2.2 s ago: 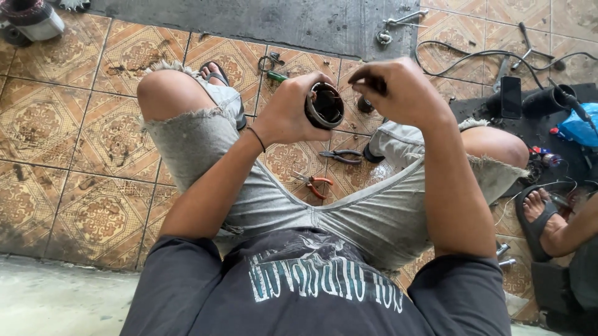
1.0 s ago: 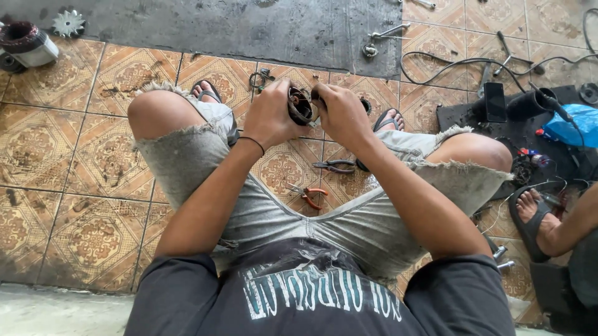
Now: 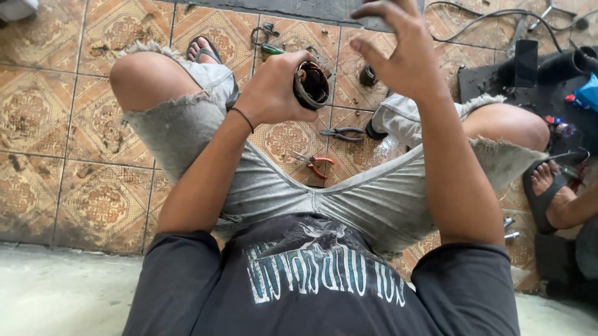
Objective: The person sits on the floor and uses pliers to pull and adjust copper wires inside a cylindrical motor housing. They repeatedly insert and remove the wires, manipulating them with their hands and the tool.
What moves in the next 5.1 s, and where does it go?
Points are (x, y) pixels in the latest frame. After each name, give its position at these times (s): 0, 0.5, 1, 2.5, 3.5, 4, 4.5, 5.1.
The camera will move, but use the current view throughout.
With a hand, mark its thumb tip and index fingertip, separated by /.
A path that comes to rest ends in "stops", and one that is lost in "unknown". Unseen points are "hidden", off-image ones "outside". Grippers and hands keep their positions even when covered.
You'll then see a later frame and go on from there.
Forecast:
black cylindrical motor housing: (311, 84) (308, 87) (301, 85) (287, 57) (293, 56) (295, 61) (308, 60) (302, 49)
thin copper wire strands: (324, 71) (344, 71) (324, 70) (297, 65) (314, 28) (318, 52) (321, 49) (308, 52)
left hand: (316, 118)/(315, 71) (310, 120)/(317, 70) (305, 118)/(306, 67) (303, 74)/(290, 21) (308, 87)/(296, 23) (298, 92)/(300, 34) (303, 89)/(309, 36) (311, 68)/(303, 14)
right hand: (348, 41)/(354, 27) (357, 65)/(362, 70) (366, 19)/(373, 13) (313, 73)/(307, 56) (329, 47)/(320, 32) (329, 60)/(324, 52) (329, 58)/(328, 57) (328, 60)/(319, 50)

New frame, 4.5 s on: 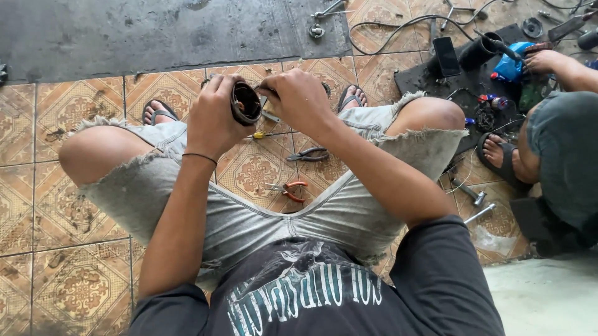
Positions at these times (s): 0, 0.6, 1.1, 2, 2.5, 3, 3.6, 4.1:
black cylindrical motor housing: (245, 103) (234, 95) (237, 97) (205, 104) (189, 92) (204, 93) (198, 86) (198, 78)
thin copper wire strands: (255, 91) (238, 97) (238, 109) (238, 99) (179, 96) (186, 96) (213, 152) (225, 153)
left hand: (248, 127)/(239, 83) (248, 109)/(226, 67) (250, 111)/(227, 71) (243, 110)/(193, 71) (203, 88)/(175, 61) (224, 85)/(196, 60) (195, 62)/(199, 72) (192, 55)/(196, 62)
right hand: (264, 96)/(263, 95) (258, 99)/(247, 93) (248, 112)/(240, 108) (261, 116)/(251, 104) (240, 118)/(236, 120) (233, 127)/(242, 122) (222, 111)/(227, 107) (228, 97)/(227, 99)

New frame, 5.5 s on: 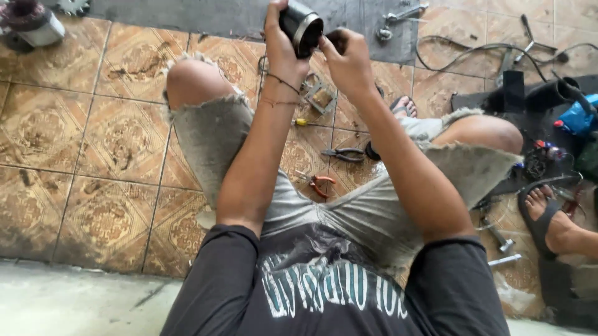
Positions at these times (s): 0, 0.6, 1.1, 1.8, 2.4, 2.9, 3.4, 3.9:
black cylindrical motor housing: (301, 26) (307, 37) (294, 36) (301, 34) (336, 63) (341, 65) (351, 81) (319, 61)
thin copper wire strands: (283, 103) (285, 101) (277, 104) (287, 44) (331, 88) (367, 59) (457, 140) hidden
left hand: (283, 5)/(287, 17) (277, 8)/(291, 7) (272, 10)/(281, 10) (331, 37)/(304, 8) (357, 73)/(342, 30) (361, 86)/(350, 36) (358, 103)/(369, 56) (323, 84)/(323, 37)
right hand: (319, 42)/(319, 53) (328, 46)/(331, 65) (303, 72)/(309, 90) (352, 51)/(344, 29) (327, 97)/(323, 73) (404, 39)/(388, 39) (569, 1)/outside (526, 41)/(546, 14)

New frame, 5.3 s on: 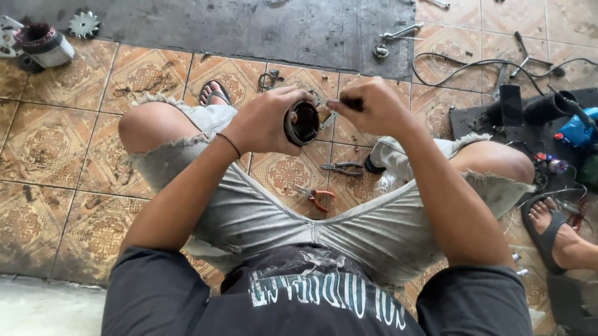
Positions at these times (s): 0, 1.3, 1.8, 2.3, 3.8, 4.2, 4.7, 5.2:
black cylindrical motor housing: (302, 122) (295, 99) (298, 95) (280, 80) (278, 67) (282, 65) (276, 56) (280, 58)
thin copper wire strands: (323, 108) (301, 105) (306, 101) (315, 86) (245, 64) (251, 89) (249, 110) (258, 115)
left hand: (296, 150)/(308, 104) (302, 118)/(299, 75) (315, 108)/(304, 69) (310, 103)/(283, 47) (286, 44)/(270, 38) (283, 47)/(277, 51) (256, 35)/(281, 40) (263, 32)/(290, 40)
right hand: (333, 109)/(346, 117) (305, 110)/(302, 105) (313, 104)/(304, 98) (341, 83)/(328, 84) (291, 103)/(292, 90) (286, 106)/(282, 101) (293, 95)/(291, 82) (291, 100)/(287, 91)

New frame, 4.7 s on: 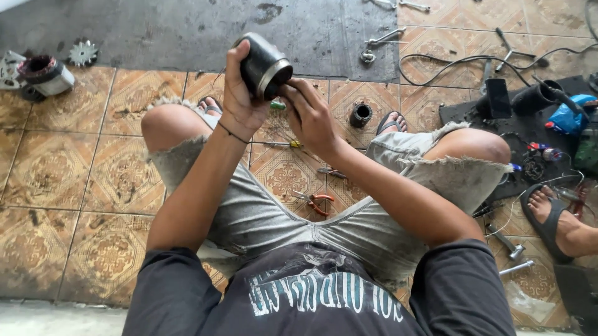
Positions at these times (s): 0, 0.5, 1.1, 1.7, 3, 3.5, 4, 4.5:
black cylindrical motor housing: (264, 65) (269, 67) (265, 68) (262, 70) (297, 91) (293, 92) (291, 90) (290, 89)
thin copper wire strands: (243, 117) (251, 121) (250, 116) (226, 73) (364, 58) (305, 84) (303, 74) (301, 83)
left hand: (244, 47)/(268, 51) (251, 44)/(277, 50) (252, 48)/(266, 54) (263, 57)/(251, 42) (307, 112)/(304, 66) (294, 115)/(295, 73) (297, 116)/(295, 70) (294, 102)/(295, 63)
right hand: (284, 101)/(280, 89) (281, 105)/(277, 97) (282, 109)/(277, 90) (281, 130)/(279, 93) (436, 17)/(431, 34) (306, 91)/(303, 81) (308, 80)/(302, 76) (306, 91)/(302, 86)

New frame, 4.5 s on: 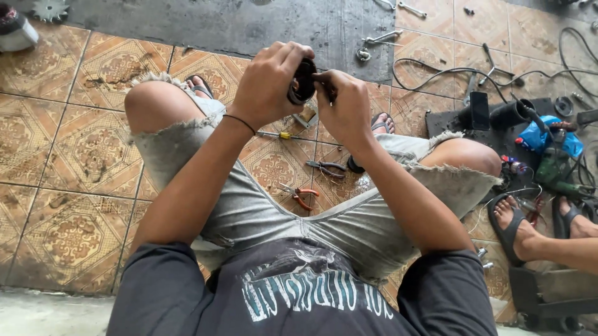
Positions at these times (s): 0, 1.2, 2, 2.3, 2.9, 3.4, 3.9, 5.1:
black cylindrical motor housing: (301, 81) (303, 74) (277, 50) (281, 56) (293, 65) (289, 69) (279, 62) (273, 55)
thin copper wire strands: (313, 77) (308, 78) (297, 82) (292, 80) (311, 48) (291, 96) (281, 121) (269, 133)
left hand: (303, 96)/(310, 55) (308, 84)/(311, 46) (307, 67)/(282, 34) (305, 62)/(282, 47) (313, 61)/(282, 59) (301, 51)/(278, 51) (276, 41)/(262, 41) (262, 34)/(255, 27)
right hand: (318, 86)/(314, 80) (312, 89)/(304, 80) (299, 104)/(292, 98) (289, 103)/(289, 86) (277, 108)/(289, 110) (275, 107)/(288, 105) (286, 96)/(290, 77) (288, 104)/(285, 89)

